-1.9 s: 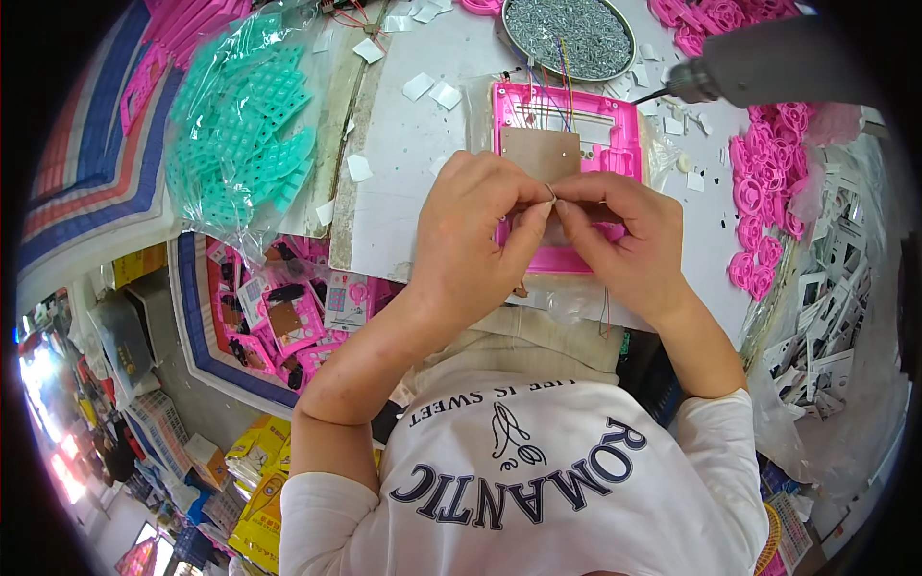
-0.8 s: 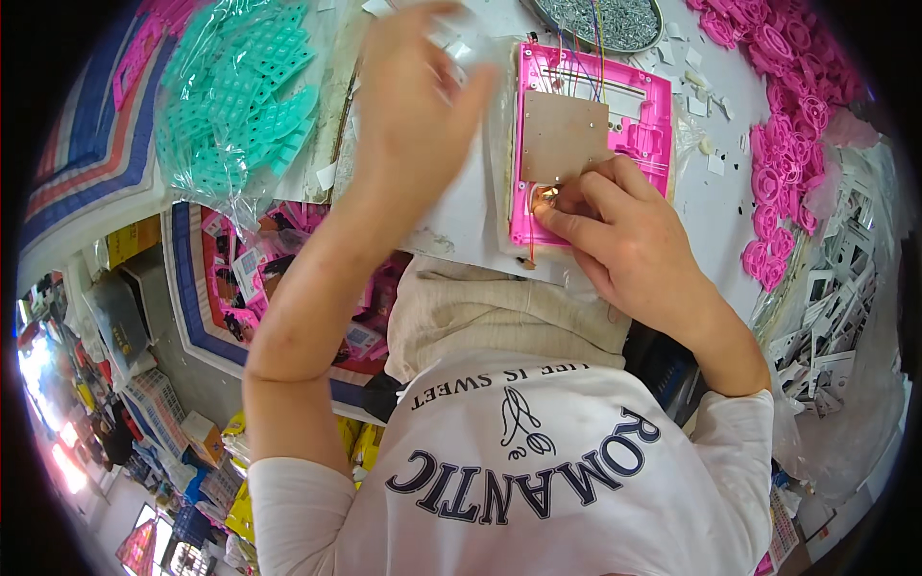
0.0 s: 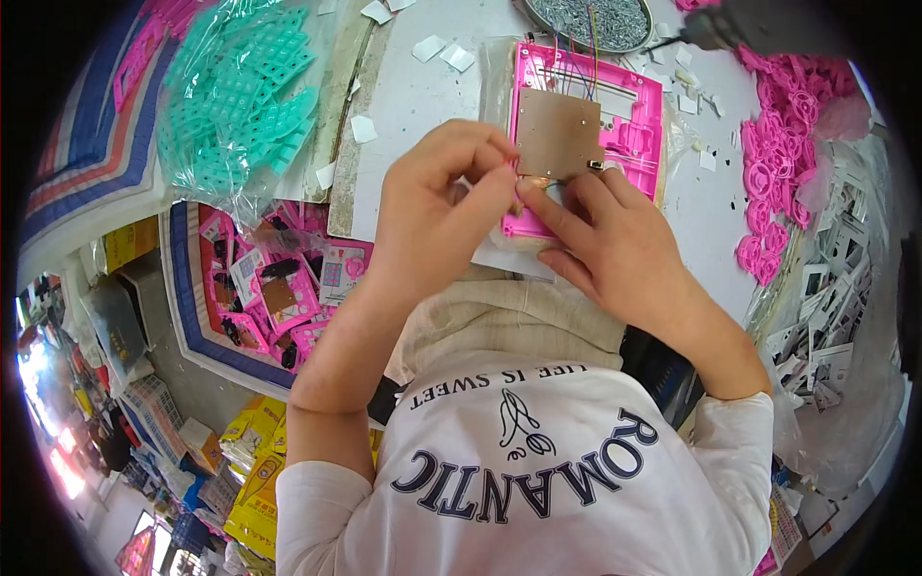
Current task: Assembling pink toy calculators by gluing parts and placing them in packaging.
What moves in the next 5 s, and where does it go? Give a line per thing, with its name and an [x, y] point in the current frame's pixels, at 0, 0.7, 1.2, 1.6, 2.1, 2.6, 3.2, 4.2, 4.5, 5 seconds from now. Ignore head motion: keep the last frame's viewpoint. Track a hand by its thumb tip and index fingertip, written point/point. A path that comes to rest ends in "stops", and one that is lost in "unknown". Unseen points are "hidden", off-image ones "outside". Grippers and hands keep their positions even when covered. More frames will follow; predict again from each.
red and green wires: hidden [621, 271] [586, 208] [584, 213] [584, 216] [592, 225] hidden [585, 225] stops
bunch of yellow, blue and red wires: [582, 60] [582, 60] [582, 60] [582, 60] [582, 60] [582, 60] [582, 60] [584, 51] [583, 93] [609, 133]
left hand: [503, 180]/[507, 192] [520, 222]/[538, 190] [525, 232]/[549, 186] [525, 234]/[549, 189] [511, 238]/[535, 207] [560, 278]/[594, 240] [586, 296]/[611, 245] [573, 69]/[581, 60] [570, 83]/[575, 72] [588, 111]/[589, 105]
right hand: [555, 252]/[537, 198] [623, 194]/[621, 184] [619, 242]/[634, 239] [628, 252]/[630, 238] [624, 251]/[637, 237] [622, 264]/[639, 232] [657, 236]/[646, 214] [612, 88]/[604, 59] [624, 101]/[623, 88] [620, 172]/[627, 167]

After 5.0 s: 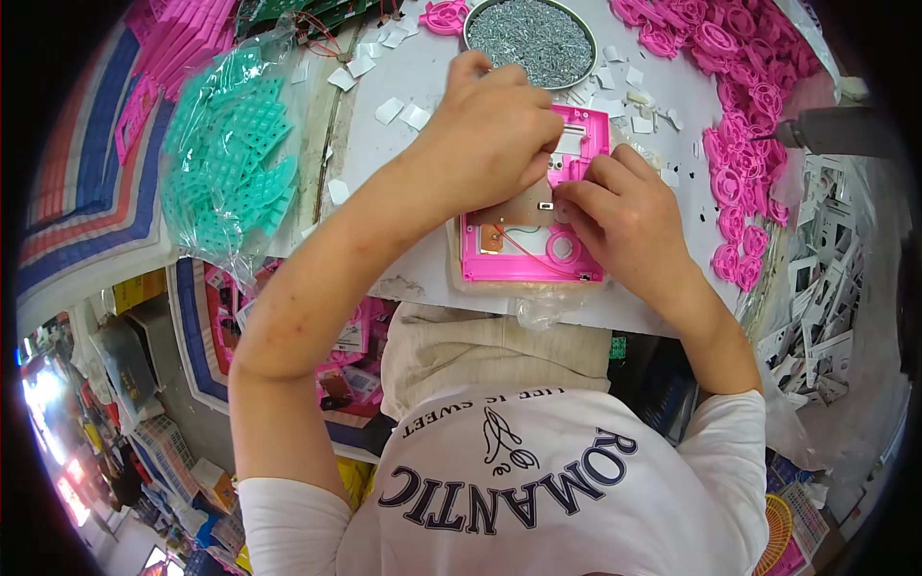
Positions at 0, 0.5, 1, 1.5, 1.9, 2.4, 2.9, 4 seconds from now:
bunch of yellow, blue and red wires: [555, 170] [553, 164] [551, 158] [553, 160] [531, 145] [502, 126] [502, 126] [552, 161]
left hand: [535, 151]/[535, 145] [543, 153]/[539, 141] [542, 143]/[539, 134] [545, 143]/[537, 138] [558, 129]/[549, 118] [508, 80]/[489, 69] [494, 88]/[475, 81] [529, 127]/[528, 121]
right hand: [571, 205]/[577, 199] [570, 194]/[569, 175] [567, 165]/[567, 152] [578, 196]/[565, 167] [561, 189]/[557, 158] [568, 197]/[560, 154] [566, 205]/[559, 162] [571, 165]/[575, 161]

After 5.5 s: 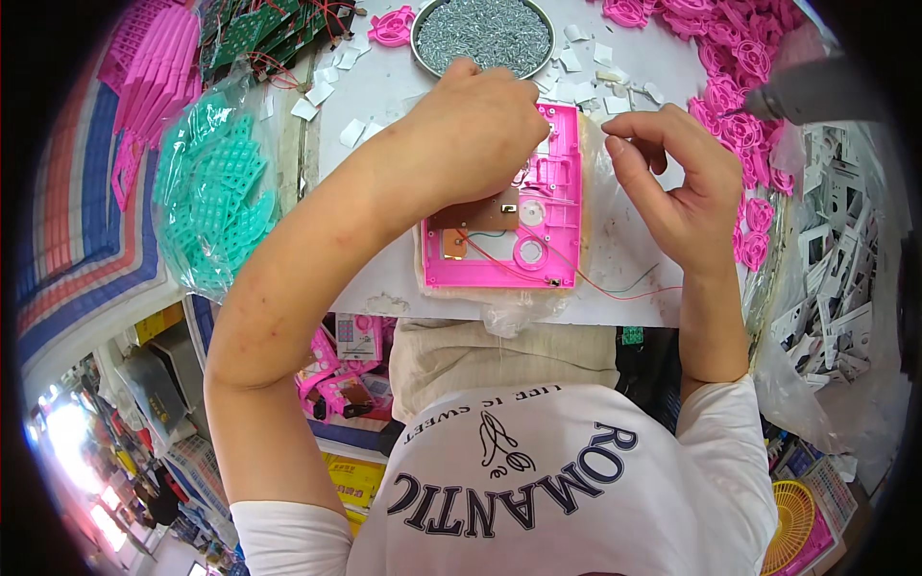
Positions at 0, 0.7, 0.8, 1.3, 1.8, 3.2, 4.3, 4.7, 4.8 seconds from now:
grey electric screwdriver: [821, 91] [731, 61] [716, 58] [628, 52] [565, 34] outside stops
bunch of yellow, blue and red wires: hidden hidden hidden hidden hidden [510, 132] [496, 139] stops
left hand: [513, 151]/[509, 144] [488, 129]/[488, 118] [488, 131]/[488, 122] [489, 134]/[488, 129] [492, 134]/[499, 125] [501, 131]/[512, 104] [476, 138]/[469, 107] [452, 150]/[442, 125] [450, 153]/[440, 130]

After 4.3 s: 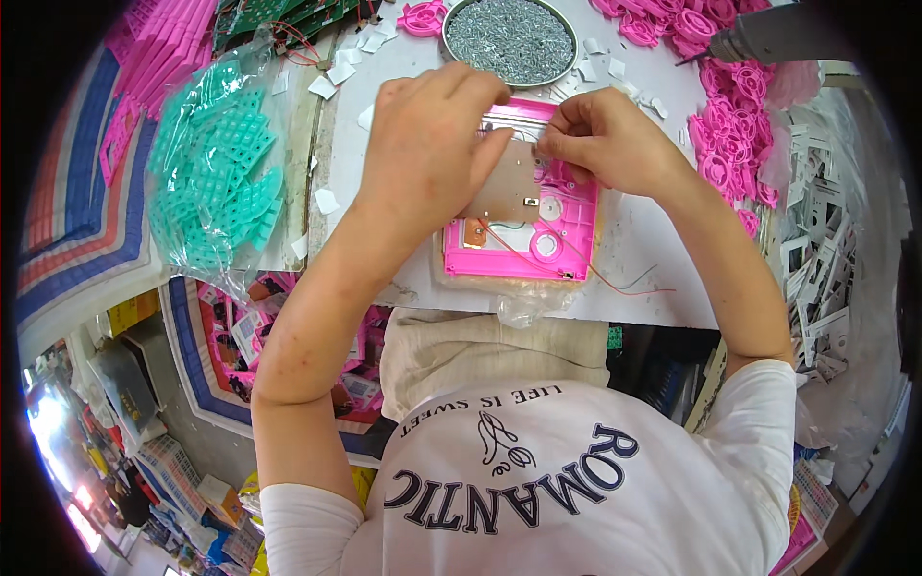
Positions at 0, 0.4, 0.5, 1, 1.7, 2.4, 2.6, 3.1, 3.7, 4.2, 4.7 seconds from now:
bunch of yellow, blue and red wires: [519, 135] [512, 134] [512, 134] [513, 137] [525, 136] [535, 136] [542, 121] [531, 124] [521, 133] [509, 135] [496, 140]
left hand: [502, 131]/[502, 101] [480, 140]/[474, 115] [478, 143]/[472, 120] [490, 158]/[488, 147] [529, 126]/[529, 117] [515, 118]/[514, 107] [513, 120]/[509, 116] [508, 126]/[514, 116] [509, 140]/[517, 126] [481, 154]/[495, 123] [476, 157]/[485, 128]
right hand: [536, 145]/[552, 156] [541, 150]/[557, 160] [542, 148]/[558, 154] [565, 169]/[563, 156] [600, 147]/[597, 134] [548, 139]/[561, 135] [554, 122]/[563, 115] [553, 124]/[551, 121] [525, 154]/[539, 159] [549, 142]/[545, 132] [552, 144]/[556, 136]

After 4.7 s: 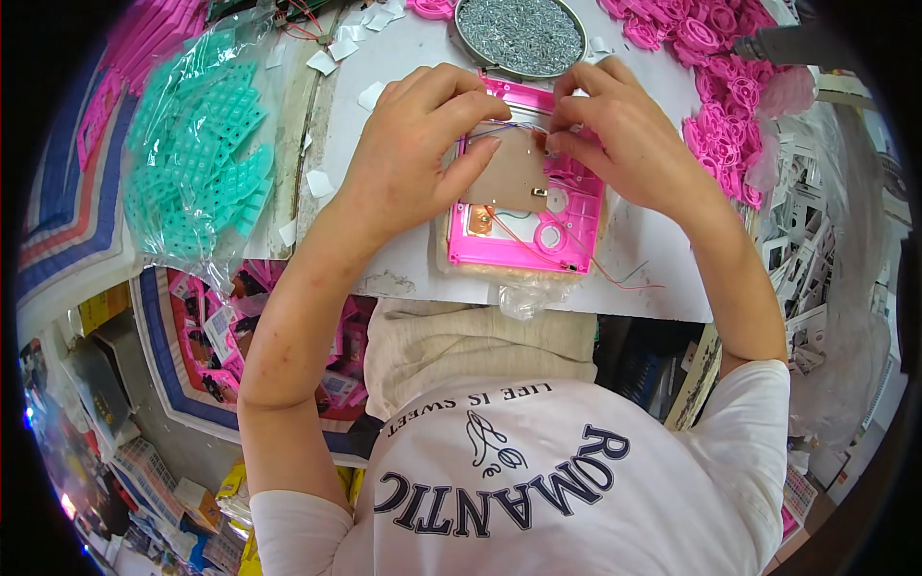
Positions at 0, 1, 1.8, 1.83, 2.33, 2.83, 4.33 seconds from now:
bunch of yellow, blue and red wires: [507, 128] hidden [530, 126] [530, 126] [502, 125] [477, 125] [522, 124]
left hand: [489, 144]/[502, 114] [533, 174]/[543, 158] [524, 179]/[548, 153] [524, 179]/[547, 154] [524, 149]/[516, 126] [463, 75]/[446, 62] [514, 151]/[517, 143]
right hand: [561, 137]/[565, 130] [560, 142]/[562, 131] [583, 171]/[568, 141] [583, 172]/[568, 142] [563, 184]/[548, 154] [599, 181]/[585, 156] [567, 178]/[537, 104]

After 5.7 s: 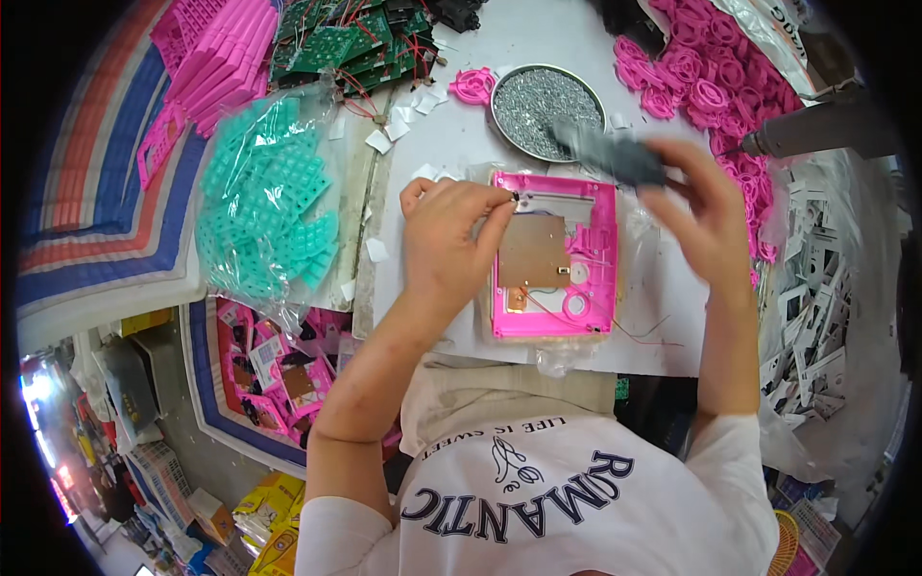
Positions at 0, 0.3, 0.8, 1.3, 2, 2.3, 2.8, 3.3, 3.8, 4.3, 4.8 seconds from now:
grey electric screwdriver: [821, 130] [821, 130] [821, 130] [821, 130] [821, 130] [821, 130] [821, 130] [753, 107] [756, 165] [752, 313] [714, 252]
black plastic mechanism: [612, 156] [551, 251] [551, 246] [550, 251] [545, 262] [542, 261] [541, 252] [551, 253] [551, 253] [551, 253] [540, 257]
bunch of yellow, blue and red wires: [536, 210] [543, 211] hidden hidden hidden hidden [498, 212] stops
left hand: [509, 208]/[505, 206] [521, 218]/[521, 210] [520, 238]/[520, 229] [519, 237]/[524, 225] [531, 235]/[520, 231] [532, 226]/[523, 217] [531, 169]/[521, 162] [549, 117]/[538, 112] [578, 170]/[565, 171] [549, 295]/[553, 286] [529, 282]/[518, 243]
right hand: [645, 193]/[646, 142] [603, 270]/[599, 201] [585, 267]/[581, 226] [593, 268]/[586, 230] [575, 272]/[562, 240] [574, 273]/[558, 238] [572, 279]/[556, 222] [776, 64]/[751, 23] [760, 147]/[721, 81] [739, 393]/[730, 313] [672, 280]/[647, 213]

